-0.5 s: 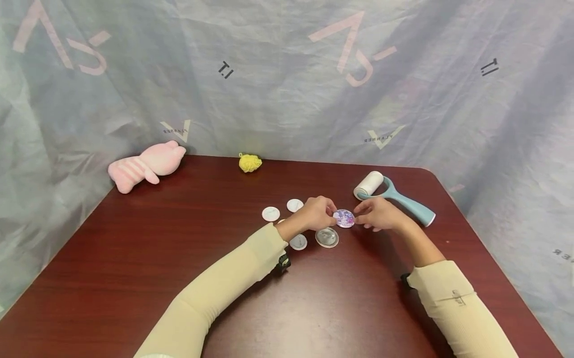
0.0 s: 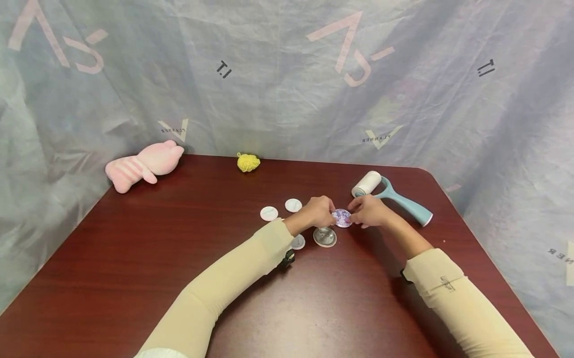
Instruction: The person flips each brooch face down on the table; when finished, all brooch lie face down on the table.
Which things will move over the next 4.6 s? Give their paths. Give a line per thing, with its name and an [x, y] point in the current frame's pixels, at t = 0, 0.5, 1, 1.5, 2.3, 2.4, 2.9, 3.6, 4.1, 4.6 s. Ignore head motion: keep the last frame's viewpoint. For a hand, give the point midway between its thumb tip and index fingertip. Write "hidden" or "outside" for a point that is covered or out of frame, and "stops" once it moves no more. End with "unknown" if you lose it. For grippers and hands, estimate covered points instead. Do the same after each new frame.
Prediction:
purple patterned round brooch: [342, 218] [343, 219] [343, 217] [345, 214] [347, 207] [348, 206] [349, 205] [351, 205] [349, 208] [349, 211]
left hand: [337, 218] [337, 219] [338, 217] [341, 212] [344, 205] [344, 204] [344, 202] [348, 205] [346, 207] [346, 210]
right hand: [351, 216] [352, 219] [352, 219] [354, 215] [359, 206] [359, 207] [361, 207] [362, 209] [362, 208] [360, 212]

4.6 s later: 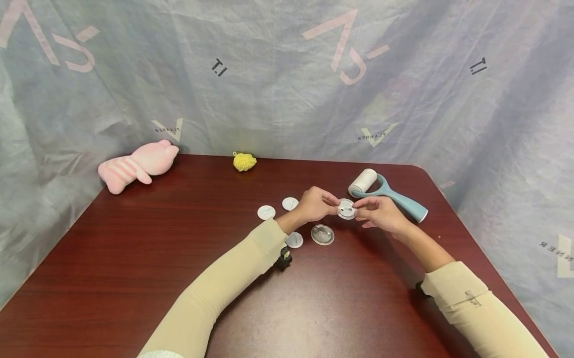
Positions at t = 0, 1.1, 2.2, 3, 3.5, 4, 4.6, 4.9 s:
purple patterned round brooch: [346, 209] [345, 218] stops
left hand: [343, 208] [341, 218] [342, 220] [342, 222] [341, 213] [320, 196] [315, 199] [316, 200]
right hand: [357, 210] [354, 218] [354, 221] [354, 222] [353, 212] [339, 201] [328, 202] [326, 202]

